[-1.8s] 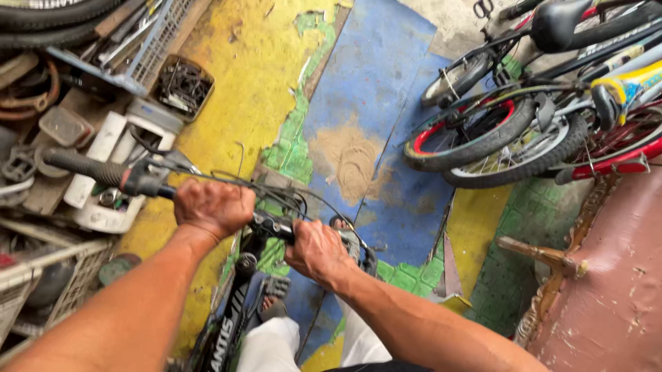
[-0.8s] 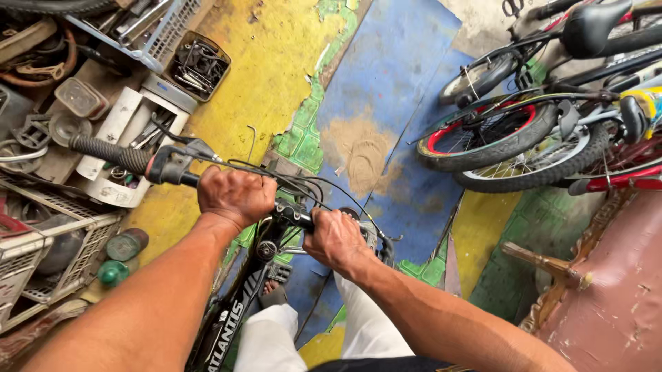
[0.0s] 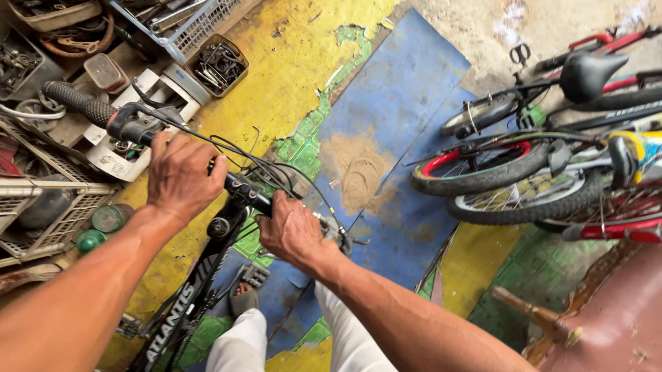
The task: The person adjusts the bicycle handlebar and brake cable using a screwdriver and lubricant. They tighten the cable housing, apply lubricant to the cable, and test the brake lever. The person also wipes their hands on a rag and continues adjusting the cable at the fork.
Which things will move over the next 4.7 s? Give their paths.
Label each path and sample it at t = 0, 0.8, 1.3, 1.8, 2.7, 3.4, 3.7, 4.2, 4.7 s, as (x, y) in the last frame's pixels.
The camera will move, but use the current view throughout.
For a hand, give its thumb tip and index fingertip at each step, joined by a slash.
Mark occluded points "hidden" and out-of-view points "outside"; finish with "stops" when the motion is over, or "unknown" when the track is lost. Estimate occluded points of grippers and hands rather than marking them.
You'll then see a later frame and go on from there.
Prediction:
black Atlantis bicycle: (191, 289) (218, 251) (194, 279) (207, 255) stops
left hand: (222, 156)/(213, 161) (238, 196)/(221, 176) (239, 233)/(220, 215) (246, 245)/(230, 236) (279, 181)/(266, 173) (245, 206)/(242, 199) (239, 220)/(240, 213) (237, 218)/(235, 209) (241, 204)/(236, 199)
right hand: (260, 217)/(278, 209) (296, 210)/(300, 197) (278, 297)/(281, 286) (298, 259)/(300, 252) (262, 220)/(256, 215) (229, 186)/(225, 191) (225, 194)/(226, 191) (219, 198)/(220, 195) (222, 228)/(212, 218)

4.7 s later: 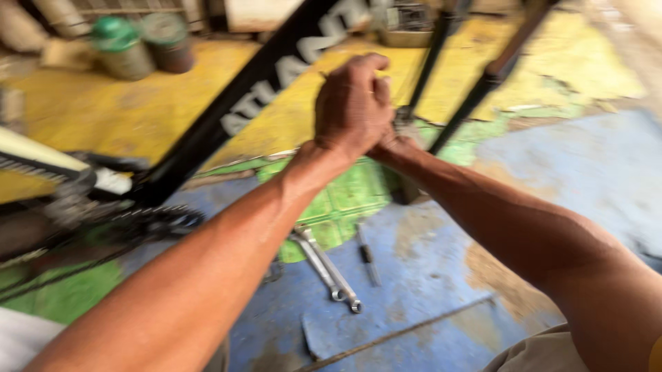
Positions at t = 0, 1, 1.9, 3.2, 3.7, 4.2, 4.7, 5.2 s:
long thin metal rod: hidden (549, 82) outside outside outside outside outside outside
left hand: (384, 78)/(385, 62) (534, 91)/(534, 108) (494, 91)/(485, 75) (498, 81)/(493, 62) (517, 74)/(499, 59) (534, 66)/(515, 56) (519, 75)/(503, 67) outside
right hand: (326, 80)/(318, 65) (571, 55)/(573, 52) outside/(597, 20) outside/(589, 4) outside/(574, 13) outside outside outside

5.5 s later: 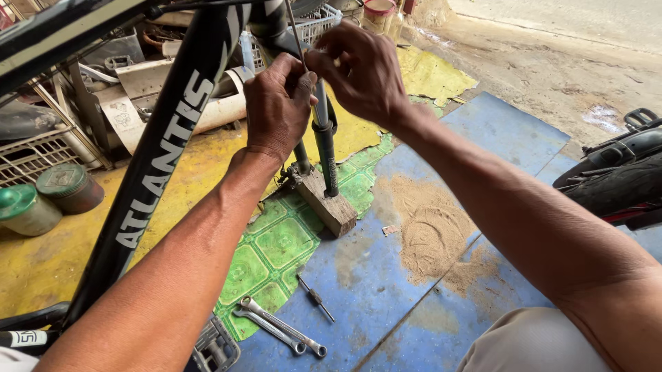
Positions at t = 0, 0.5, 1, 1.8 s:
long thin metal rod: (300, 50) (306, 74) (301, 59) (287, 62)
left hand: (314, 68)/(311, 77) (314, 71)/(309, 81) (313, 72)/(309, 80) (307, 75)/(299, 90)
right hand: (302, 52)/(314, 41) (289, 121)/(314, 119) (303, 119)/(335, 114) (311, 111)/(332, 88)

